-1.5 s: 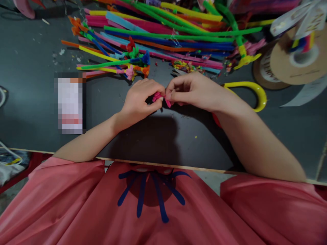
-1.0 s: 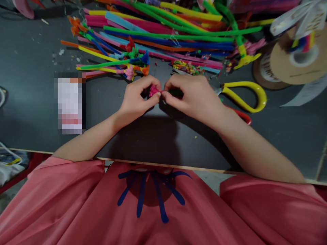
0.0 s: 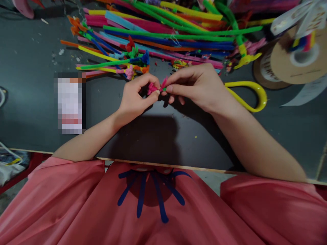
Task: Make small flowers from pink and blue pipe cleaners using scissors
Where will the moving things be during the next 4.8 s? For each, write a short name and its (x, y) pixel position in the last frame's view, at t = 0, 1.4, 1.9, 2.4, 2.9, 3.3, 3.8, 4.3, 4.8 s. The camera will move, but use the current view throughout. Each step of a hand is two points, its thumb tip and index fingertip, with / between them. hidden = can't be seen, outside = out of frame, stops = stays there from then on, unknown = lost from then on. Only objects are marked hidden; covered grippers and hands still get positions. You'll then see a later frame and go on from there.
pink pipe cleaner flower with green stem: (159, 88) (161, 98) (161, 97) (158, 91) (158, 91) (158, 92) (161, 97) (158, 89) (159, 92)
left hand: (160, 89)/(158, 91) (161, 98)/(162, 100) (162, 98)/(162, 98) (162, 93)/(159, 94) (161, 93)/(159, 94) (163, 94)/(159, 95) (162, 97)/(161, 98) (161, 92)/(159, 93) (161, 94)/(160, 94)
right hand: (164, 91)/(163, 89) (163, 98)/(169, 104) (163, 100)/(169, 104) (165, 95)/(164, 96) (167, 93)/(165, 93) (169, 85)/(168, 89) (165, 91)/(174, 105) (164, 94)/(164, 92) (170, 85)/(169, 94)

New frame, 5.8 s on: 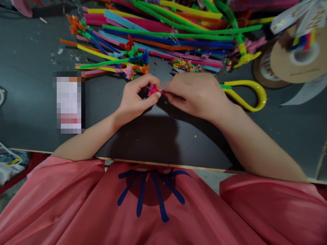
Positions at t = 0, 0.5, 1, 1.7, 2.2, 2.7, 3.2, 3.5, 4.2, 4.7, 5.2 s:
left hand: (163, 93)/(158, 93) (161, 93)/(160, 95) (157, 89)/(156, 92) (159, 87)/(154, 87) (160, 94)/(159, 95) (159, 94)/(160, 95) (162, 93)/(158, 94) (161, 91)/(158, 92) (157, 90)/(156, 92) (158, 86)/(154, 87) (158, 92)/(159, 93)
right hand: (165, 94)/(164, 98) (164, 90)/(167, 101) (161, 89)/(163, 90) (168, 87)/(158, 89) (165, 90)/(169, 98) (164, 93)/(169, 98) (163, 94)/(168, 99) (162, 88)/(169, 97) (164, 89)/(166, 94) (167, 87)/(159, 90) (166, 87)/(169, 94)

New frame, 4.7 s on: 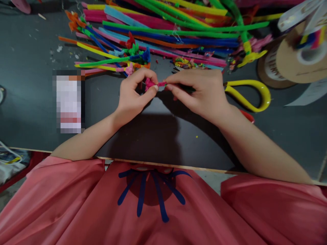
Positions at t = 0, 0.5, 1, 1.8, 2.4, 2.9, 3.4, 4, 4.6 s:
pink pipe cleaner flower with green stem: (155, 84) (161, 91) (162, 93) (158, 90) (158, 93) (158, 91) (160, 88) (162, 82) (164, 85)
left hand: (159, 86)/(155, 87) (159, 91)/(160, 92) (160, 93)/(160, 94) (160, 92)/(159, 93) (159, 95)/(161, 95) (158, 94)/(160, 91) (165, 98)/(164, 80) (160, 88)/(162, 79) (159, 91)/(169, 86)
right hand: (169, 87)/(161, 89) (168, 87)/(171, 94) (163, 95)/(170, 100) (166, 95)/(169, 96) (164, 96)/(168, 100) (162, 95)/(167, 99) (162, 92)/(167, 94) (161, 88)/(165, 91) (162, 89)/(167, 94)

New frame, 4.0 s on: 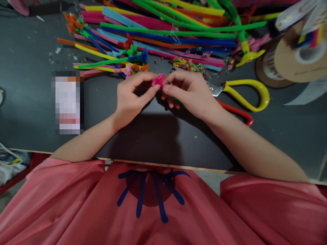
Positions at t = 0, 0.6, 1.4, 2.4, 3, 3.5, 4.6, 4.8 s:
pink pipe cleaner flower with green stem: (160, 82) (162, 86) (162, 82) (158, 84) (103, 23) (122, 7) (133, 70) (133, 70)
left hand: (159, 89)/(161, 80) (158, 91)/(167, 87) (161, 98)/(160, 67) (157, 93)/(161, 82) (123, 35)/(129, 38) (127, 26)/(133, 21) (161, 105)/(172, 95) (164, 99)/(169, 92)
right hand: (159, 89)/(164, 91) (160, 90)/(165, 94) (161, 87)/(164, 90) (160, 95)/(156, 98) (157, 97)/(157, 100) (155, 98)/(153, 100) (171, 81)/(176, 87) (178, 66)/(177, 64)

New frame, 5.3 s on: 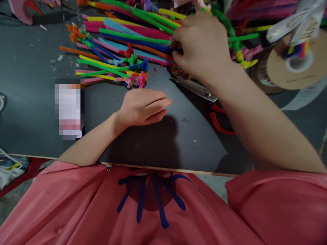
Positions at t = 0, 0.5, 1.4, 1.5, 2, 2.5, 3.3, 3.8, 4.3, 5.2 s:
dark blue pipe cleaner: (165, 47) (167, 38) (186, 90) (186, 92) (179, 83) (181, 97) (175, 91) (192, 106) (189, 112) (201, 114)
left hand: (164, 112)/(170, 103) (164, 111)/(169, 103) (160, 98)/(166, 78) (159, 97)/(164, 83) (161, 96)/(163, 82) (157, 98)/(169, 86) (124, 100)/(123, 96) (140, 108)/(143, 106) (134, 104)/(129, 106) (112, 81)/(110, 74)
right hand: (175, 51)/(173, 48) (194, 40)/(186, 19) (218, 99)/(214, 96) (219, 99)/(215, 97) (214, 93)/(211, 93) (212, 96)/(208, 92) (211, 88)/(206, 85) (213, 71)/(194, 46) (168, 113)/(166, 107) (179, 116)/(176, 108)

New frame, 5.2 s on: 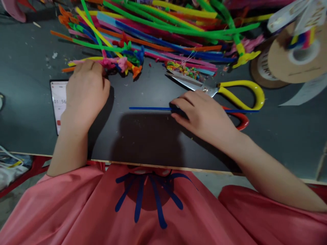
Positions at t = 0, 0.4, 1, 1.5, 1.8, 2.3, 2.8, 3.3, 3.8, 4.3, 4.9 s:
dark blue pipe cleaner: (195, 110) (202, 108) (209, 105) (207, 102) (206, 101) (206, 101) (207, 102) (207, 102) (204, 98) stops
left hand: (106, 79)/(104, 72) (110, 67)/(106, 66) (153, 93)/(151, 91) (150, 88)/(149, 90) (148, 89)/(148, 92) (147, 92)/(145, 98) (149, 96)/(146, 101) (153, 103)/(153, 104) (154, 101)/(155, 101) (154, 92)/(148, 98) (151, 85)/(148, 95)
right hand: (175, 113)/(173, 105) (167, 106)/(167, 108) (160, 96)/(159, 96) (160, 91)/(159, 90) (160, 91)/(161, 92) (160, 92)/(162, 92) (161, 92)/(162, 92) (160, 92)/(161, 95) (161, 94)/(158, 95) (160, 93)/(155, 93) (153, 101)/(156, 88)

